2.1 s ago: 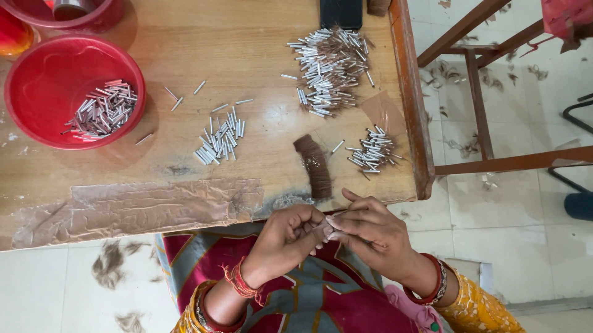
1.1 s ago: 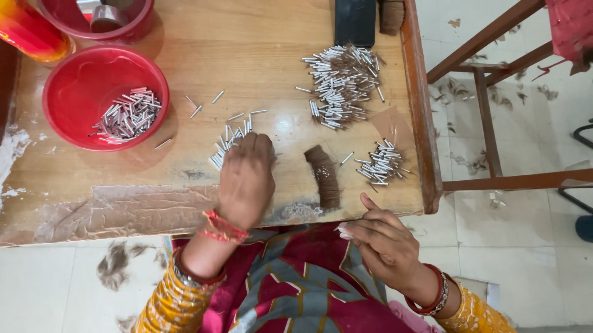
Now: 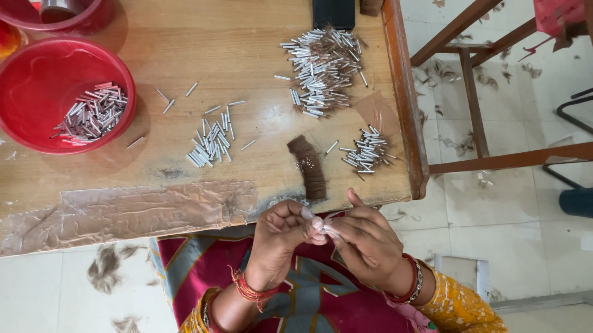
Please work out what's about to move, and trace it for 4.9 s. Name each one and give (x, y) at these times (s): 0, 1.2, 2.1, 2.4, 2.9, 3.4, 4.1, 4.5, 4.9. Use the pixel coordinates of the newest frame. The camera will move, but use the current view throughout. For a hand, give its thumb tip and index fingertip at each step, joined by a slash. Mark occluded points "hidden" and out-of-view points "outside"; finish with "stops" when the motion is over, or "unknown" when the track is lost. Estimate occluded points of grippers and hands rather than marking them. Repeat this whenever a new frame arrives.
small silver tube: (323, 228) (328, 230) (346, 179) stops
left hand: (314, 223)/(311, 215) (318, 228)/(315, 222) (315, 194)/(313, 187) (313, 194)/(312, 178) (317, 194)/(313, 181) (311, 189)/(304, 177) (313, 225)/(312, 220) (322, 231)/(322, 233) (260, 153)/(257, 149)
right hand: (331, 230)/(329, 220) (339, 239)/(332, 223) (349, 211)/(328, 200) (330, 212)/(325, 202) (333, 212)/(326, 206) (333, 217)/(323, 207) (332, 231)/(329, 224) (337, 237)/(330, 223) (344, 226)/(334, 215)

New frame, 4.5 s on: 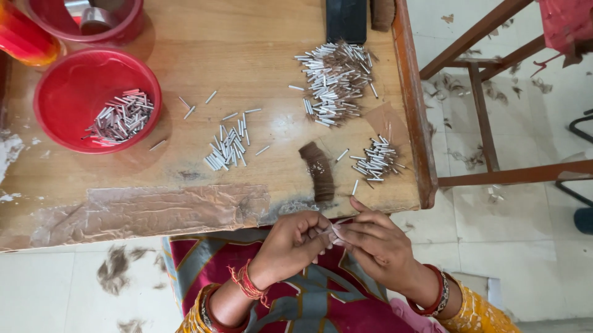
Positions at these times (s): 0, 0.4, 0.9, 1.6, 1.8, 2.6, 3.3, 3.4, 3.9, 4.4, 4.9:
small silver tube: hidden hidden (327, 212) (337, 243) (337, 240) (336, 231) (338, 233) (342, 212) (349, 202) (356, 193) (363, 183)
left hand: (331, 236)/(331, 238) (273, 159)/(270, 155) (326, 219)/(332, 207) (327, 235)/(328, 228) (327, 231)/(325, 223) (324, 230)/(319, 218) (328, 233)/(324, 226) (317, 212)/(320, 196) (316, 203)/(304, 174) (322, 198)/(322, 187) (323, 196)/(321, 180)
right hand: (345, 243)/(338, 228) (352, 232)/(342, 221) (351, 235)/(347, 226) (343, 245)/(343, 235) (342, 242)/(341, 230) (350, 242)/(343, 228) (351, 243)/(342, 228) (355, 221)/(350, 211) (354, 216)/(337, 204) (339, 214)/(331, 207) (339, 225)/(332, 215)

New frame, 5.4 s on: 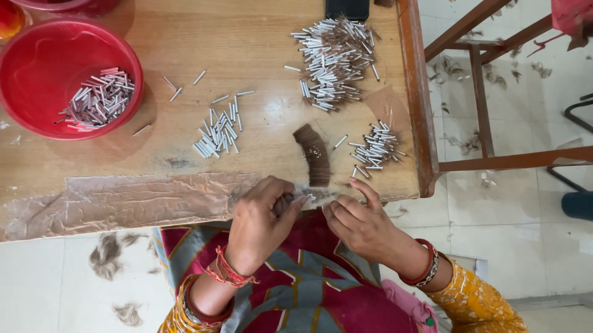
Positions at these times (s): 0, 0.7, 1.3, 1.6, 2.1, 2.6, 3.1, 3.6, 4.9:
small silver tube: hidden hidden hidden hidden hidden (332, 232) (332, 234) (333, 226) (357, 173)
left hand: (300, 202)/(290, 192) (324, 227)/(324, 227) (261, 142)/(252, 136) (239, 125)/(237, 116) (251, 137)/(251, 126) (321, 223)/(320, 212) (322, 225)/(322, 218) (318, 220)/(315, 214) (318, 179)/(315, 162)
right hand: (336, 223)/(329, 209) (336, 237)/(333, 217) (352, 224)/(345, 213) (354, 224)/(344, 214) (350, 228)/(345, 220) (343, 233)/(341, 226) (339, 238)/(337, 226) (340, 229)/(335, 217) (366, 186)/(365, 170)

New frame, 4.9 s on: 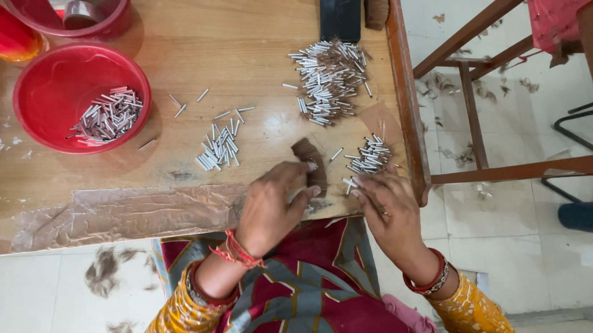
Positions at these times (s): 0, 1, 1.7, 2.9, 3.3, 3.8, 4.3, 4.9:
small silver tube: hidden hidden hidden hidden hidden (302, 173) (330, 243) (328, 232)
left hand: (314, 188)/(310, 172) (315, 199)/(320, 156) (315, 194)/(316, 157) (322, 237)/(323, 238) (260, 154)/(254, 146) (290, 185)/(295, 164) (319, 233)/(317, 225) (314, 225)/(309, 219)
right hand: (359, 195)/(358, 179) (331, 215)/(325, 206) (330, 222)/(324, 208) (336, 243)/(330, 231) (348, 232)/(338, 222) (346, 233)/(339, 225) (339, 243)/(338, 236) (333, 235)/(331, 224)

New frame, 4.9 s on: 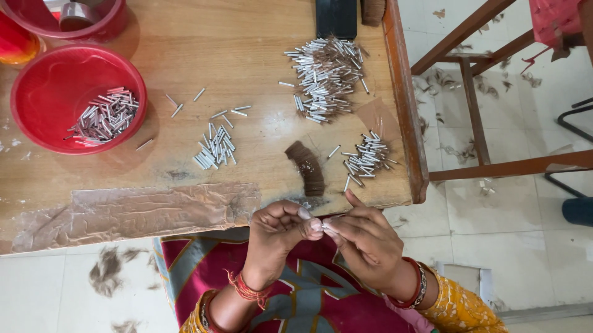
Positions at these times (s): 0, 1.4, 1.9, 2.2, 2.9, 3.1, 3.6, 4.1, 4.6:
left hand: (311, 222)/(306, 215) (302, 179)/(299, 162) (308, 184)/(309, 167) (315, 198)/(317, 155) (312, 192)/(316, 152) (310, 188)/(307, 155) (306, 222)/(300, 212) (317, 230)/(318, 228) (285, 185)/(283, 180)
right hand: (331, 230)/(328, 220) (358, 191)/(352, 177) (346, 208)/(324, 202) (330, 212)/(325, 204) (329, 218)/(324, 210) (325, 218)/(319, 205) (325, 226)/(324, 218) (329, 242)/(327, 222) (344, 227)/(338, 217)

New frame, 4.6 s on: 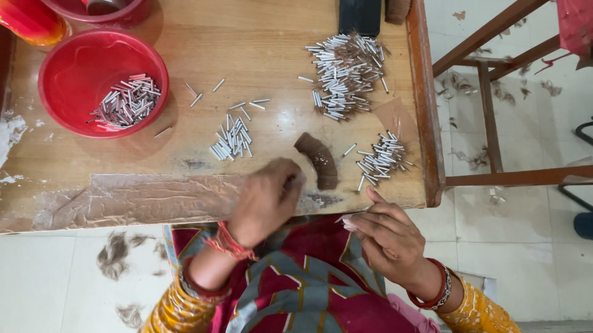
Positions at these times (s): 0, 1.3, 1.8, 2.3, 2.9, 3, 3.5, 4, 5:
brown strip of brush hair: (321, 159) (321, 159) (321, 159) (321, 159) (321, 159) (321, 159) (321, 159) (322, 158) (330, 169)
small silver tube: hidden (339, 237) (335, 228) (335, 224) (339, 230) (339, 230) (333, 236) hidden hidden
left hand: (298, 181)/(296, 176) (328, 227)/(326, 219) (323, 222)/(320, 215) (323, 223)/(319, 213) (325, 227)/(323, 219) (325, 227)/(322, 219) (325, 233)/(321, 228) (299, 151)/(303, 138) (316, 221)/(307, 175)
right hand: (355, 226)/(350, 216) (347, 238)/(347, 231) (342, 230)/(340, 220) (346, 238)/(344, 214) (347, 240)/(344, 220) (354, 238)/(344, 223) (343, 245)/(340, 233) (367, 205)/(349, 194) (384, 220)/(358, 161)

